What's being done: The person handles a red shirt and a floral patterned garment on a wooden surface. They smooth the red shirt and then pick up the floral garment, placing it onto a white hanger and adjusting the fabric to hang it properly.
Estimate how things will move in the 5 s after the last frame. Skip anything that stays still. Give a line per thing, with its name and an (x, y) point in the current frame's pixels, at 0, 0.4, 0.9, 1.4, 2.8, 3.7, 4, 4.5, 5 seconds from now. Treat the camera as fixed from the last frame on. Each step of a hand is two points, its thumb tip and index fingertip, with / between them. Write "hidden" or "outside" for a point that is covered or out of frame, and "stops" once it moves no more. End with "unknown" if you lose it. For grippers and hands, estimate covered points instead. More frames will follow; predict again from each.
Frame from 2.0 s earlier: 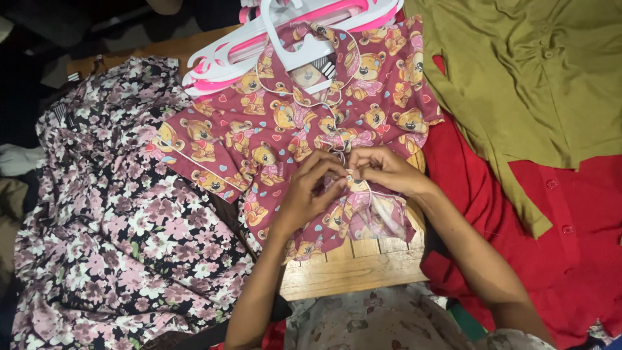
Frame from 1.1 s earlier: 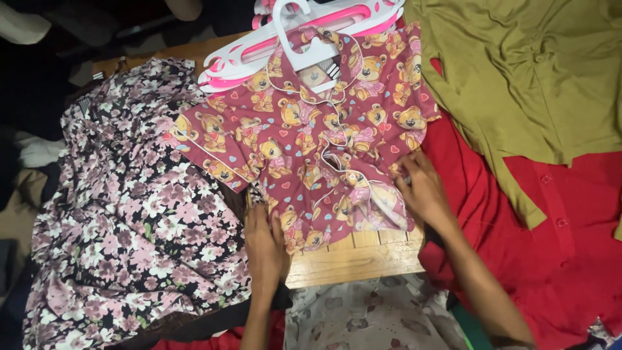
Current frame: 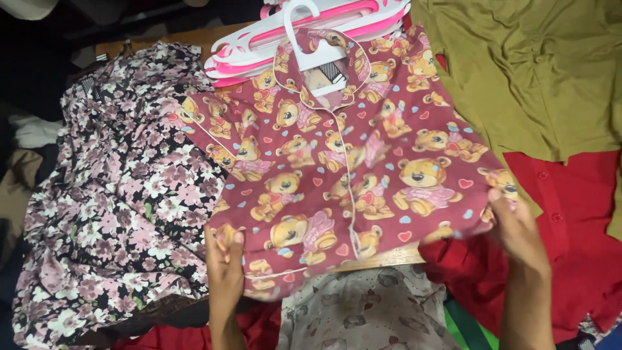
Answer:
pink teddy bear pajama shirt on a white hanger: (342, 165) (339, 172) (336, 162) (342, 214) (347, 168) (597, 71) (570, 18) (526, 18) (509, 30)
left hand: (239, 236)/(221, 215) (269, 284)/(269, 266) (228, 251)/(219, 239) (224, 279)/(227, 274) (249, 143)/(249, 136) (464, 29)/(467, 33) outside outside outside
right hand: (493, 191)/(477, 186) (458, 269)/(470, 177) (508, 219)/(506, 208) (541, 239)/(533, 220) (436, 127)/(423, 116) outside outside outside outside

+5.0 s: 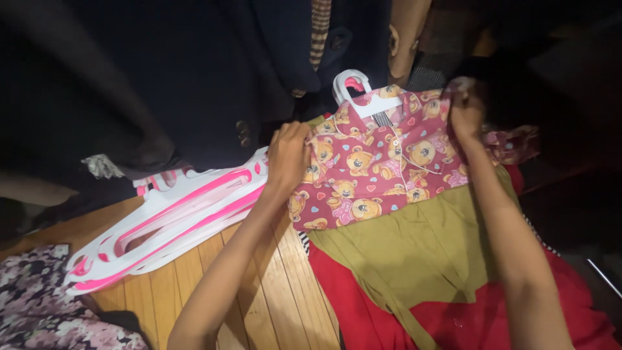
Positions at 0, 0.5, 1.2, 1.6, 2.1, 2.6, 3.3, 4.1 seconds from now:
pink teddy bear pajama shirt on a white hanger: (391, 163) (474, 283) outside outside outside outside outside outside
left hand: (308, 148)/(309, 140) (357, 244)/(367, 252) outside (338, 341)/(340, 343) outside outside outside outside/(372, 333)
right hand: (461, 92)/(458, 90) (580, 145)/(584, 143) (619, 304)/(606, 284) (615, 303)/outside (618, 312)/(614, 299) (584, 320)/(588, 322) (604, 343)/outside (429, 306)/(436, 272)

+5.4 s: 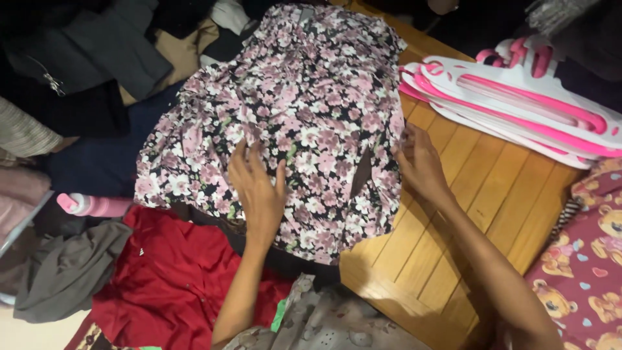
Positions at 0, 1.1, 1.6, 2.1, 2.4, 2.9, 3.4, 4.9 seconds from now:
black and pink floral garment: (292, 131) (298, 126) (330, 136) (396, 173) (423, 198) (498, 269) (463, 255) (457, 209)
left hand: (283, 160)/(260, 142) (335, 187)/(345, 185) (361, 189)/(359, 185) (349, 174)/(319, 139) (370, 181)/(359, 140) (440, 302)/(433, 287) (368, 214)/(361, 197) (142, 302)/(114, 328)
right hand: (392, 151)/(406, 127) (395, 132)/(390, 133) (450, 132)/(431, 131) (553, 204)/(526, 198) (595, 237)/(571, 224) outside (594, 232)/(592, 288) (182, 241)/(190, 221)

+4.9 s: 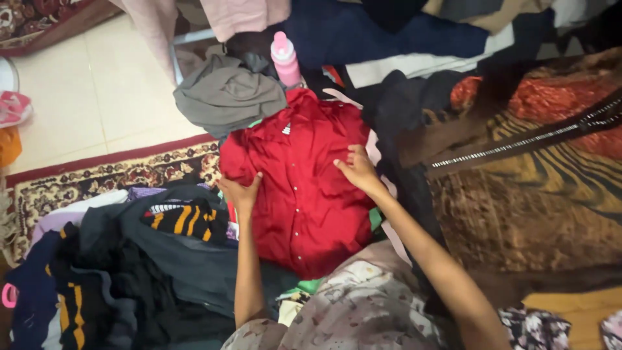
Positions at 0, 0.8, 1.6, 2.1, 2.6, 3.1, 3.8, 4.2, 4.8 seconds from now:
stack of clothes topped by a red satin button shirt: (296, 185) (294, 184) (284, 186) (282, 186) (260, 145) (518, 183) (581, 193) (587, 187) (587, 187)
left hand: (260, 173)/(225, 172) (242, 171)/(229, 173) (270, 193)/(243, 180) (261, 193)/(236, 181) (222, 185)/(168, 173) outside (601, 34)/(598, 6) outside outside
right hand: (335, 161)/(349, 148) (330, 153)/(361, 163) (284, 196)/(310, 164) (299, 190)/(323, 161) (333, 228)/(364, 181) outside outside outside outside

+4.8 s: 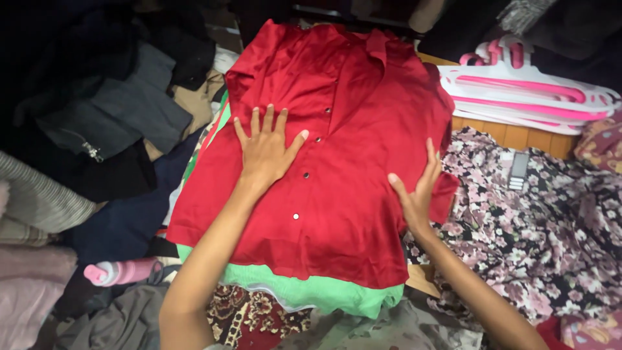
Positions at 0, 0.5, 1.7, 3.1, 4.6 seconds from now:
black and pink floral garment: (530, 228) (530, 228) (512, 232) (515, 216) (553, 202)
left hand: (304, 135)/(285, 111) (299, 127)/(282, 105) (511, 164)/(508, 133) (503, 170)/(503, 156) (532, 111)/(555, 94)
right hand: (389, 175)/(430, 140) (378, 162)/(420, 137) (577, 169)/(594, 155) (569, 182)/(567, 171) (619, 148)/outside

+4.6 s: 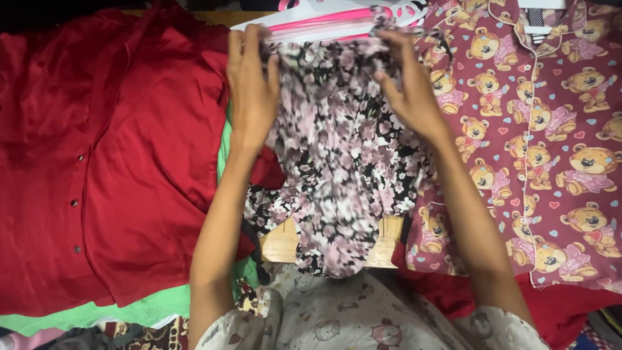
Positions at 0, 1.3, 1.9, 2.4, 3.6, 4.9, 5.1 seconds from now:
black and pink floral garment: (335, 146) (352, 148) (347, 153) (356, 152) (358, 167) (351, 162) (352, 161)
left hand: (269, 59)/(269, 37) (260, 167)/(235, 145) (322, 208)/(319, 202) (272, 187)/(275, 183) (368, 243)/(363, 216) (328, 172)/(323, 164) (326, 165)/(321, 161)
right hand: (374, 71)/(379, 36) (467, 135)/(478, 115) (421, 178)/(425, 166) (466, 164)/(490, 151) (438, 223)/(433, 206) (389, 111)/(392, 98) (368, 49)/(372, 41)

